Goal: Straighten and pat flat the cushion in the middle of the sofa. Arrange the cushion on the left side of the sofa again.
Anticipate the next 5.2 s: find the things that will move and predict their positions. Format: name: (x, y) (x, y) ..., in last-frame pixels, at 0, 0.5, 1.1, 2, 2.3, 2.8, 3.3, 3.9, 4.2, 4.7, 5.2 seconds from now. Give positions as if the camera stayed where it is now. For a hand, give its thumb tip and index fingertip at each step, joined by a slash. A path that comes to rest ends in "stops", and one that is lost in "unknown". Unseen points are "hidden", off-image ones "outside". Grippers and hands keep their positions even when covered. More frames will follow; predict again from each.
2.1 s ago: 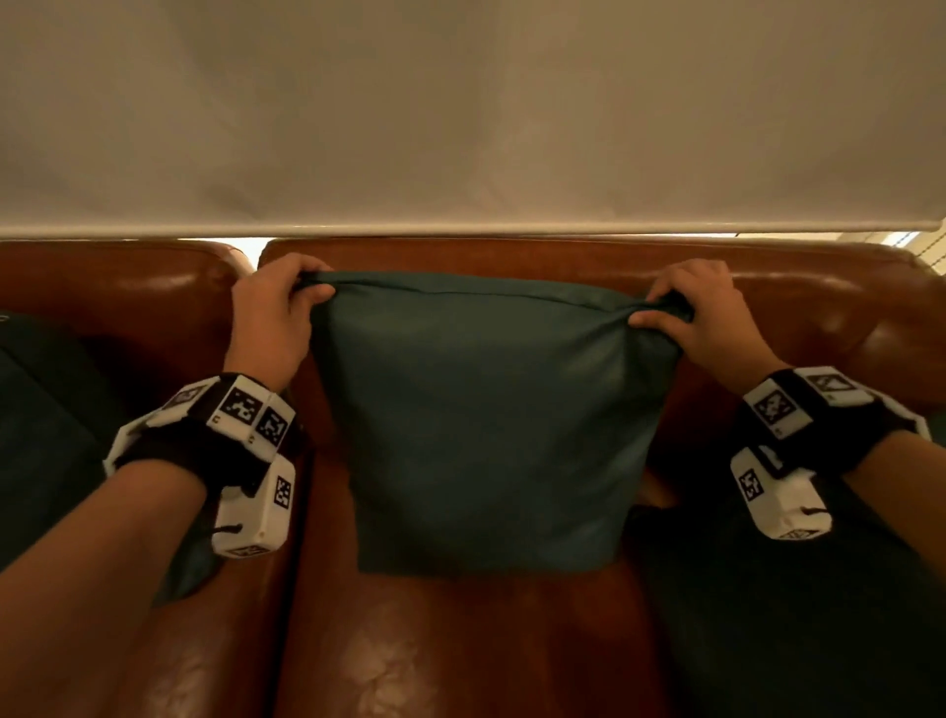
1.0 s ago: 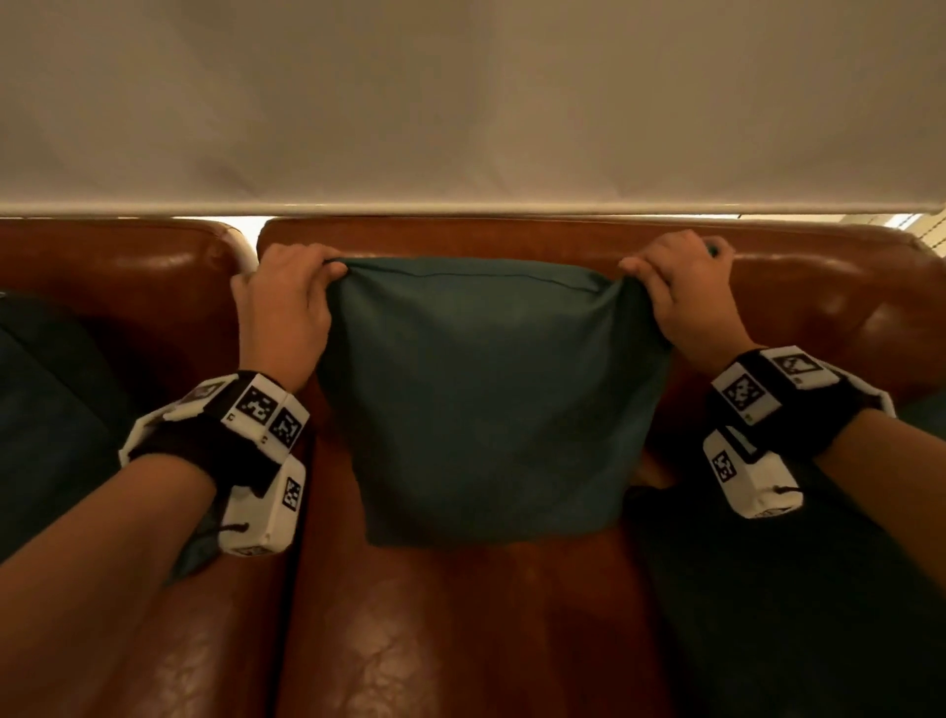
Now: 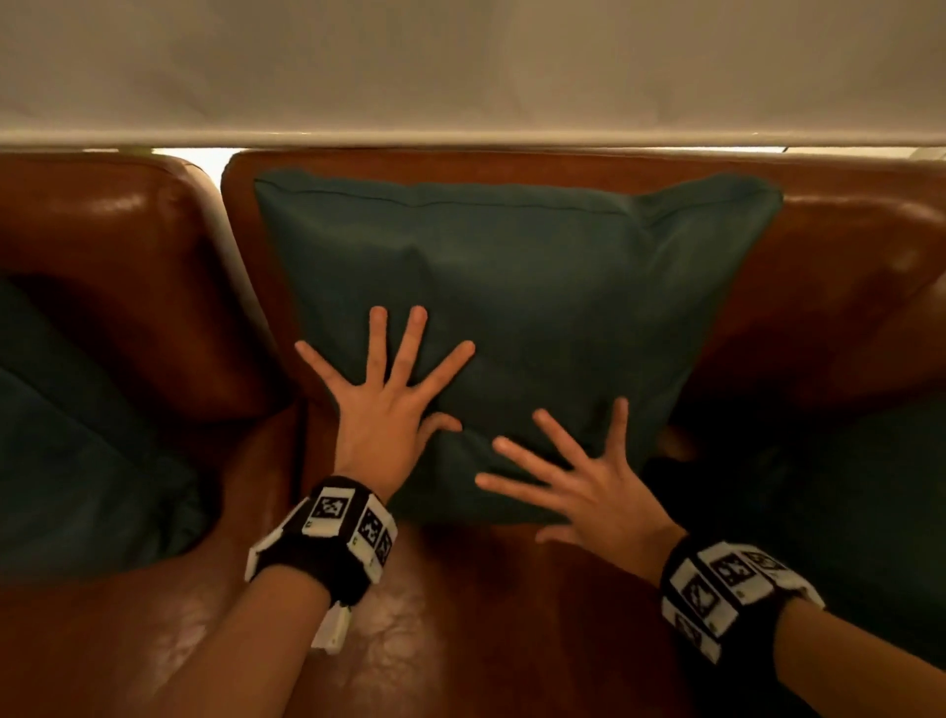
teal square cushion: (500, 343) (509, 343) (503, 349) (501, 367) (502, 368) (491, 364) (490, 367) (496, 363) (499, 366) (498, 363) (183, 413)
left hand: (455, 418)/(464, 334) (475, 495)/(484, 415) (459, 313)/(457, 248) (335, 184)/(354, 190) (338, 201)/(356, 202) (448, 342)/(442, 264) (244, 223)/(228, 163) (243, 189)/(242, 166) (444, 281)/(446, 215) (480, 311)/(480, 244) (366, 289)/(356, 215)
right hand: (555, 533)/(488, 454) (569, 520)/(503, 441) (553, 349)/(542, 284) (683, 187)/(666, 204) (618, 203)/(617, 207) (534, 387)/(536, 307) (751, 221)/(751, 172) (737, 194)/(739, 184) (557, 286)/(569, 215) (502, 339)/(512, 262) (582, 313)/(622, 244)

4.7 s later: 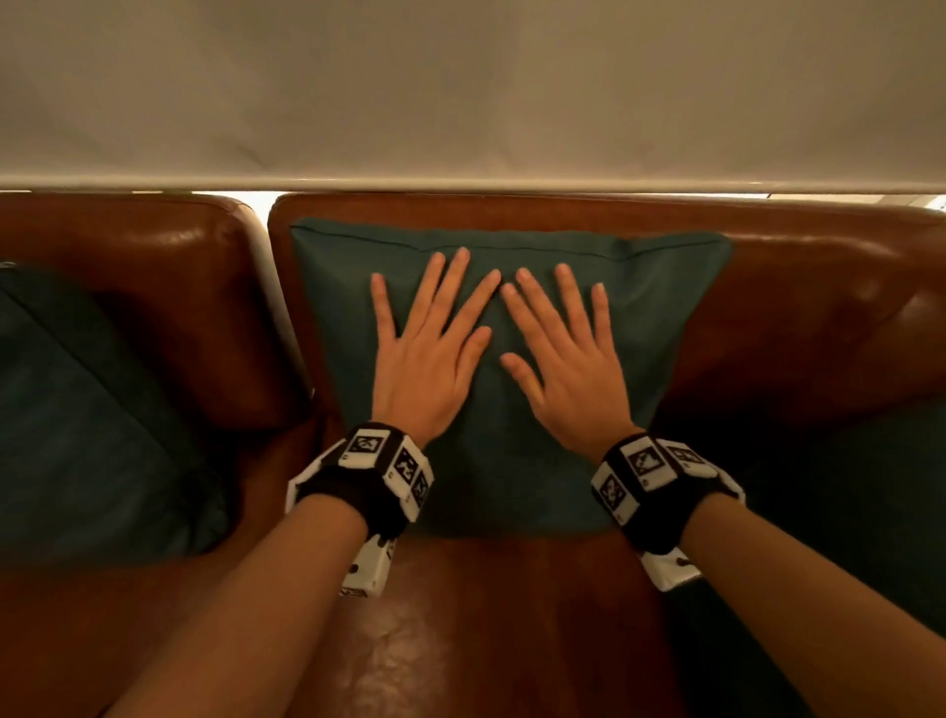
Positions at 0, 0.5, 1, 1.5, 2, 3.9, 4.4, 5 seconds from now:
teal square cushion: (500, 376) (230, 410) stops
teal square cushion: (89, 426) (89, 426) (89, 426) outside outside hidden outside outside
left hand: (483, 327)/(484, 272) (390, 306)/(385, 247) outside outside outside unknown
right hand: (502, 352)/(511, 287) (570, 330)/(605, 274) (92, 408)/(86, 325) outside outside unknown

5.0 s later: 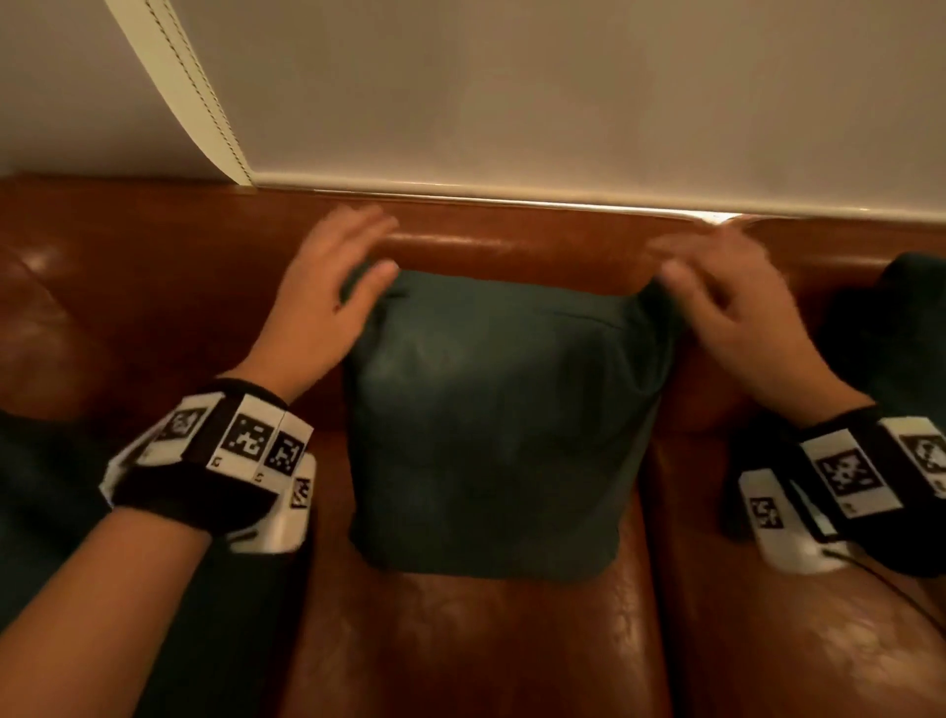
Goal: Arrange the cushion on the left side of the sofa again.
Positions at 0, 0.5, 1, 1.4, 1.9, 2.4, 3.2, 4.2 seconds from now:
teal square cushion: (500, 422) (502, 424) (516, 413) (517, 376) (517, 367) (518, 389) (514, 414) (497, 385)
left hand: (384, 262)/(384, 223) (338, 284)/(335, 276) (365, 302)/(361, 260) (503, 409)/(503, 332) (503, 388)/(499, 316) (425, 259)/(432, 237) (361, 277)/(362, 268) (467, 465)/(403, 397)
right hand: (680, 256)/(664, 236) (691, 321)/(685, 317) (629, 330)/(644, 278) (511, 464)/(490, 383) (505, 441)/(486, 363) (628, 291)/(618, 278) (687, 302)/(704, 279) (513, 513)/(531, 412)

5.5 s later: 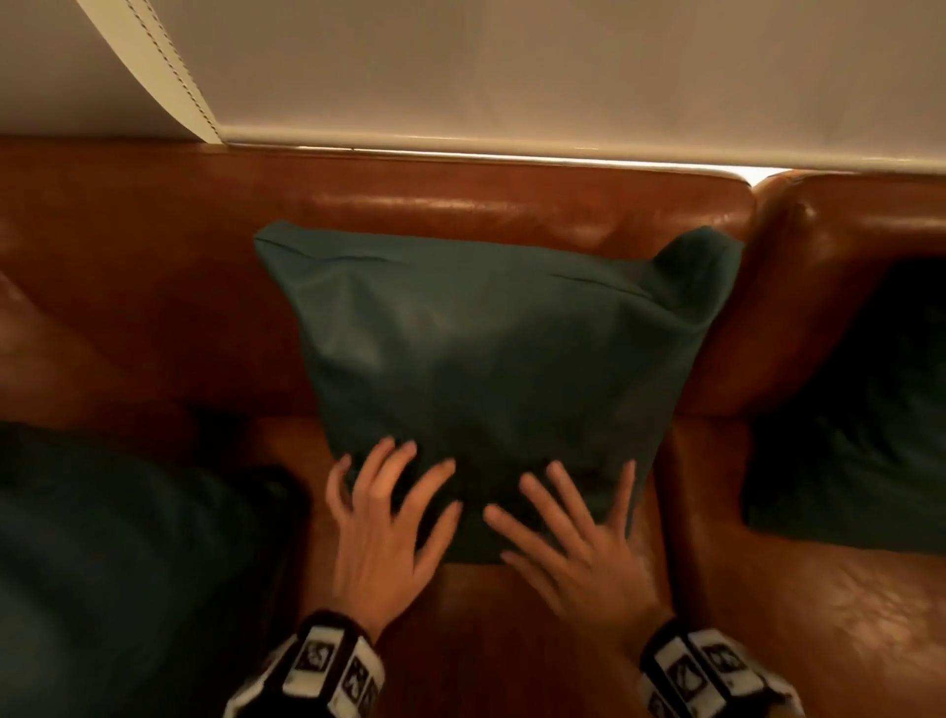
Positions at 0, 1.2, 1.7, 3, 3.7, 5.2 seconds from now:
teal square cushion: (491, 385) (497, 405) (499, 391) (505, 380) (507, 380) (509, 386)
left hand: (458, 501)/(449, 450) (319, 249)/(337, 254) (377, 232)/(381, 221) (473, 386)/(467, 323) (482, 274)/(476, 227) (354, 278)/(268, 229)
right hand: (505, 550)/(486, 495) (703, 282)/(707, 280) (647, 260)/(641, 221) (500, 434)/(507, 343) (517, 344)/(528, 271) (724, 271)/(769, 247)

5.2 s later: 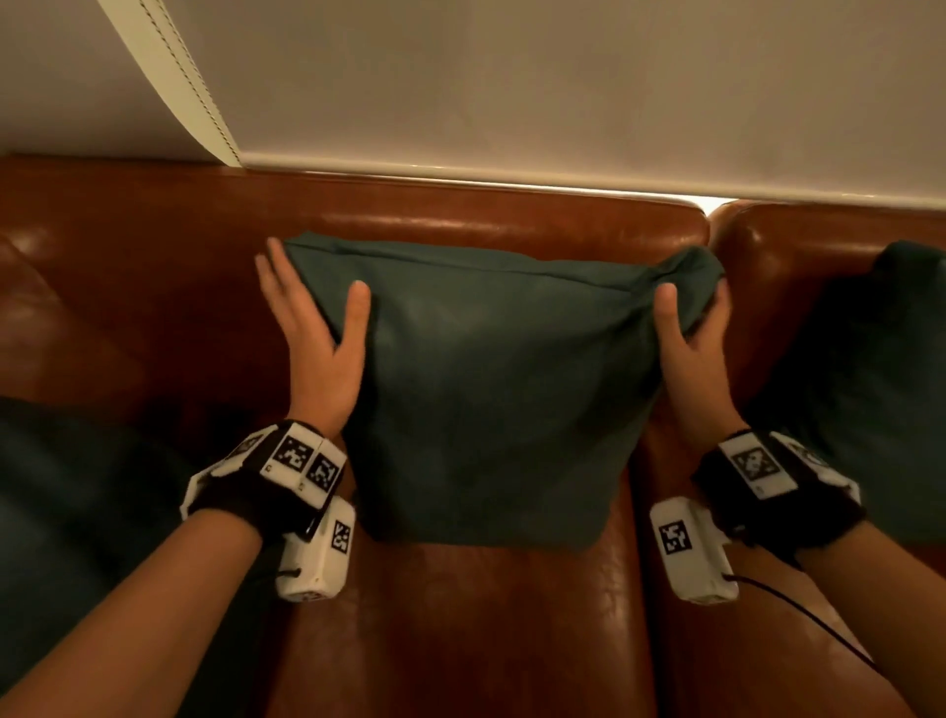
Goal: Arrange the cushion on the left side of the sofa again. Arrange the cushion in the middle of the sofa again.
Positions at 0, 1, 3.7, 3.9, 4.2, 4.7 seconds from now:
teal square cushion: (81, 533) (81, 533) hidden outside (17, 644) outside
left hand: (358, 286)/(286, 243) (259, 423)/(159, 370) unknown
right hand: (666, 285)/(711, 266) (452, 346)/(490, 237) unknown

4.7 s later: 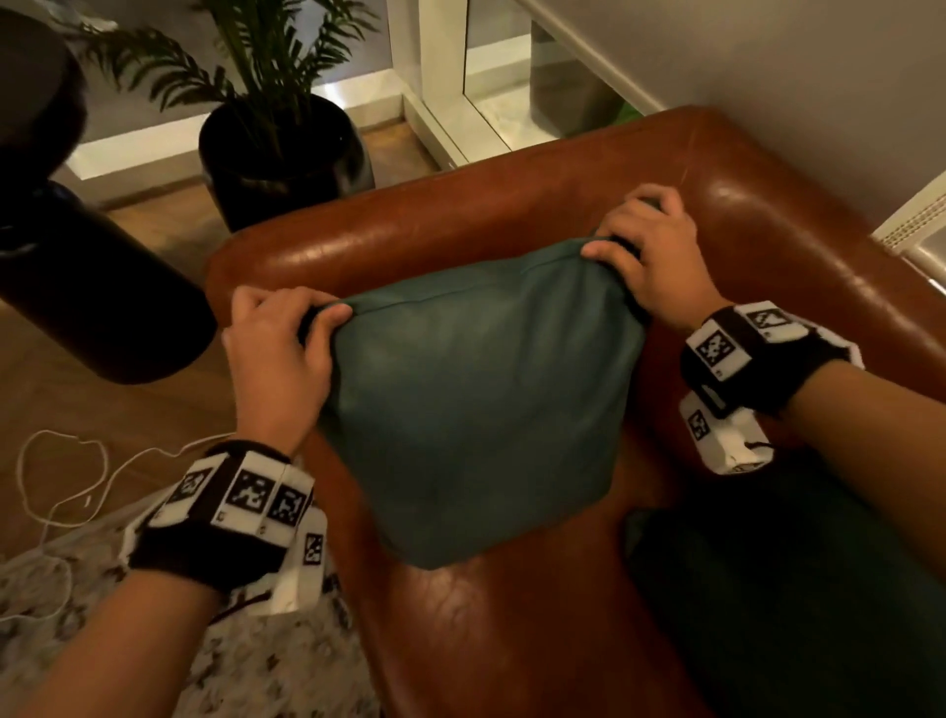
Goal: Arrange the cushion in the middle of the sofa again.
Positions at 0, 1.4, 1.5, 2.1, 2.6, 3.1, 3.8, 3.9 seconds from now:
teal square cushion: (473, 392) (485, 339) (484, 335) (487, 344) (498, 332) (508, 347) (511, 367) (508, 363)
left hand: (335, 302)/(335, 300) (488, 460)/(490, 354) (493, 452)/(491, 343) (509, 474)/(508, 422) (501, 339)/(483, 286) (491, 306)/(471, 256) (352, 268)/(357, 274) (356, 267)/(355, 269)
right hand: (586, 241)/(590, 246) (538, 442)/(521, 317) (538, 431)/(521, 308) (533, 449)/(569, 360) (505, 344)/(502, 286) (569, 252)/(564, 198) (638, 195)/(646, 206) (647, 206)/(651, 196)

